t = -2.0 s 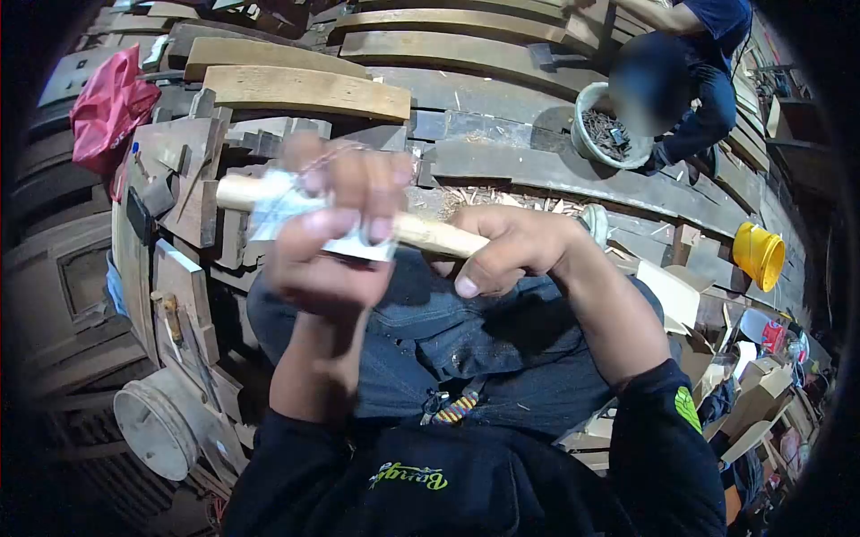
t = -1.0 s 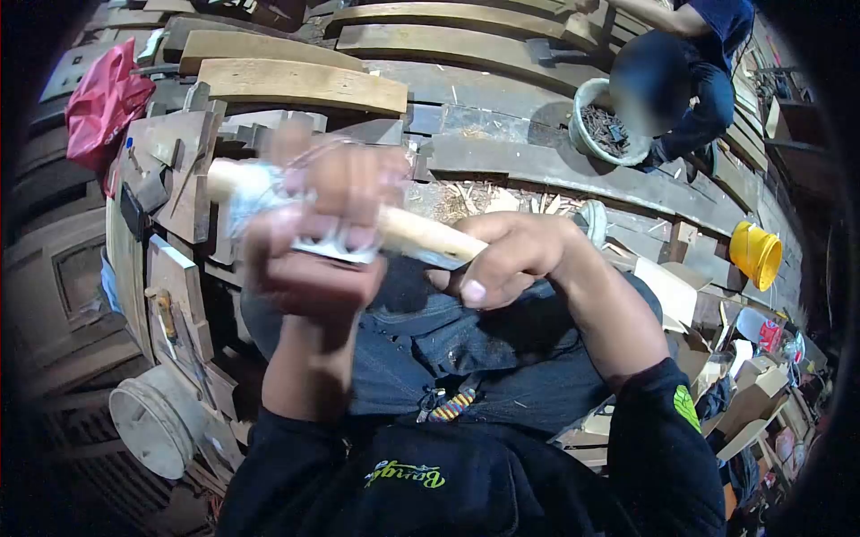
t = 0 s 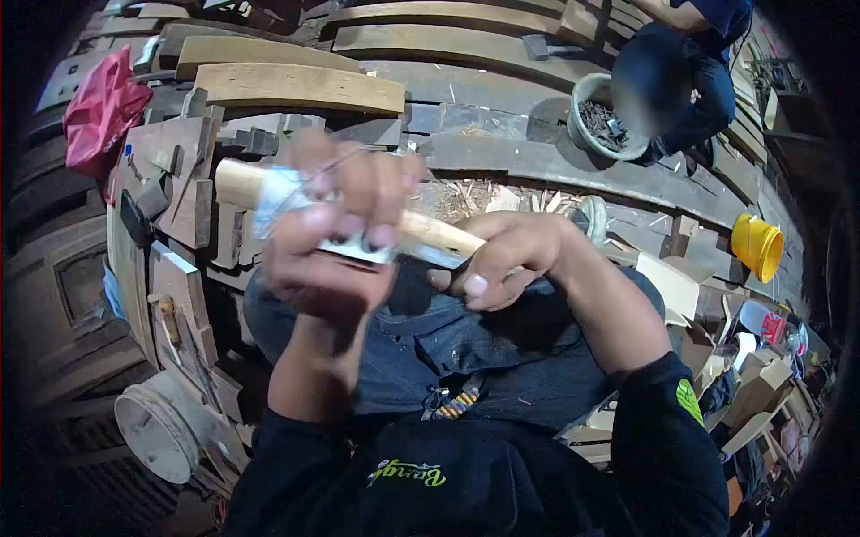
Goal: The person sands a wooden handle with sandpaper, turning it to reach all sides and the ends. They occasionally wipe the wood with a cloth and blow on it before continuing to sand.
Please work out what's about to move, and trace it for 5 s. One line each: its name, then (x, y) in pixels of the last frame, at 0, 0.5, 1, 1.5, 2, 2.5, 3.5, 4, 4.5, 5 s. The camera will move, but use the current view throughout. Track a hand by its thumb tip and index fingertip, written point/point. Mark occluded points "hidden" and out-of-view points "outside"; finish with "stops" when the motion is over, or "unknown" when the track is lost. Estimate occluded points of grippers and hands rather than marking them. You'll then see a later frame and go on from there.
wooden-handled hatchet: (400, 226) (363, 216) (331, 200) (361, 225) (347, 208) (397, 222) (467, 91) (412, 96) (381, 129) (374, 128)
reddish sandpaper sheet: (316, 217) (325, 217) (364, 220) (262, 210) (366, 224) (316, 213) (332, 166) (349, 151) (311, 153) (317, 162)
left hand: (329, 219)/(308, 184) (353, 227)/(347, 191) (370, 223)/(360, 193) (270, 200)/(269, 178) (384, 233)/(378, 200) (317, 212)/(314, 182) (312, 130)/(324, 138) (332, 123)/(351, 97) (359, 130)/(338, 101) (264, 124)/(306, 78)
right hand: (467, 286)/(464, 291) (472, 290)/(459, 298) (465, 287)/(450, 292) (460, 294)/(453, 300) (458, 294)/(449, 292) (454, 290)/(464, 291) (443, 158)/(462, 173) (426, 176)/(436, 167) (425, 190)/(435, 173) (426, 188)/(439, 169)

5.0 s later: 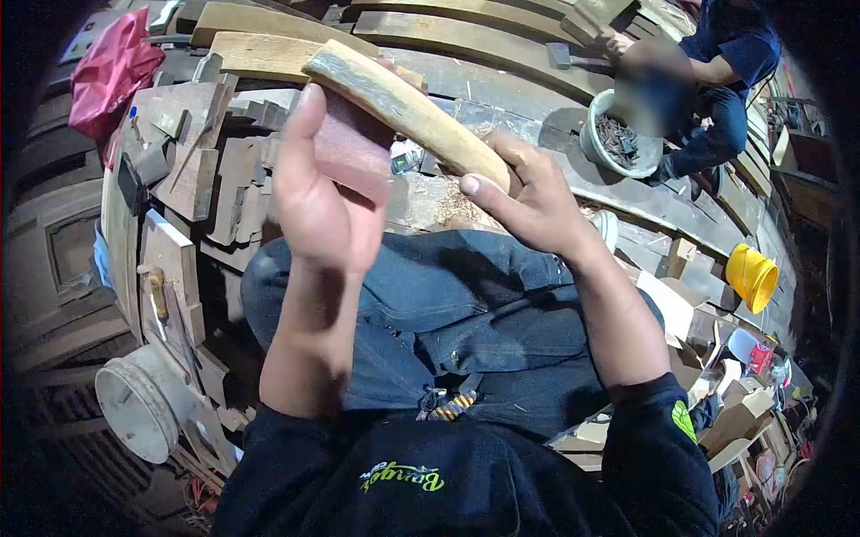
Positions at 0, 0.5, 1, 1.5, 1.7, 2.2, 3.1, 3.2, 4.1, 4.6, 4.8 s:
wooden-handled hatchet: (411, 114) (408, 137) (422, 156) (425, 155) (422, 154) (421, 150) (421, 156) (420, 155) (421, 151) (426, 141) (427, 141)
reddish sandpaper sheet: (353, 141) (362, 115) (358, 134) (412, 149) (382, 143) (378, 144) (378, 151) (391, 155) (394, 154) (438, 156) (437, 158)
left hand: (302, 89)/(352, 48) (430, 124)/(404, 77) (434, 135)/(419, 91) (469, 168)/(452, 111) (461, 160)/(438, 102) (462, 158)/(435, 100) (444, 152)/(418, 93) (473, 165)/(450, 108) (466, 159)/(449, 103) (486, 161)/(467, 110) (494, 164)/(470, 112)
right hand: (460, 184)/(472, 166) (454, 191)/(466, 167) (463, 199)/(471, 182) (465, 197)/(470, 184) (465, 195)/(469, 185) (469, 194)/(475, 186) (473, 188)/(477, 174) stops

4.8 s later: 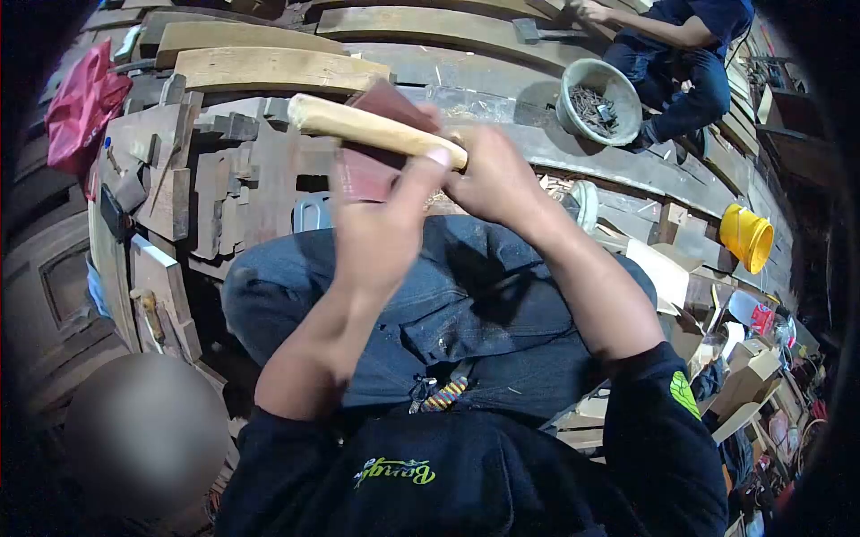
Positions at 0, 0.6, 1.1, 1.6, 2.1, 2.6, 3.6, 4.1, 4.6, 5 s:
wooden-handled hatchet: (382, 132) (377, 134) (375, 131) (372, 131) (367, 128) (375, 124) (379, 127) (391, 119) (404, 75) (436, 73)
reddish sandpaper sheet: (379, 148) (337, 138) (382, 149) (369, 153) (331, 150) (394, 158) (379, 152) (327, 138) (322, 132) (334, 132)
left hand: (437, 145)/(408, 96) (406, 138)/(373, 86) (438, 148)/(400, 99) (429, 149)/(402, 97) (398, 136)/(378, 95) (434, 154)/(409, 113) (426, 149)/(401, 99) (304, 111)/(322, 69) (279, 118)/(312, 79) (293, 115)/(327, 79)
right hand: (430, 168)/(437, 162) (428, 169)/(437, 160) (429, 168)/(434, 156) (428, 170)/(431, 160) (427, 168)/(424, 157) (426, 171)/(426, 158) (426, 167)/(432, 157) (445, 143)/(462, 112) (436, 114)/(442, 125) (441, 111)/(434, 103)

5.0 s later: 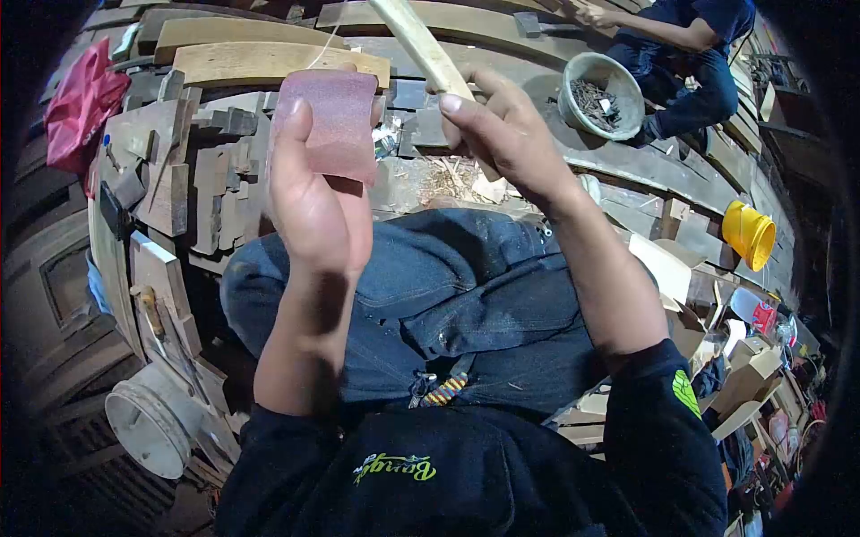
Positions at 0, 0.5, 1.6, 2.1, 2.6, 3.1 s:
wooden-handled hatchet: (434, 63) (439, 66) (393, 96) (399, 95) (399, 92) (423, 82)
reddish sandpaper sheet: (331, 124) (333, 124) (354, 136) (369, 140) (362, 134) (309, 117)
left hand: (288, 107)/(324, 70) (297, 105)/(327, 75) (325, 103)/(355, 77) (330, 107)/(353, 79) (325, 113)/(352, 85) (281, 111)/(305, 77)
right hand: (439, 102)/(433, 95) (451, 98)/(434, 93) (414, 136)/(433, 115) (420, 151)/(422, 121) (425, 146)/(428, 118) (424, 153)/(421, 108)

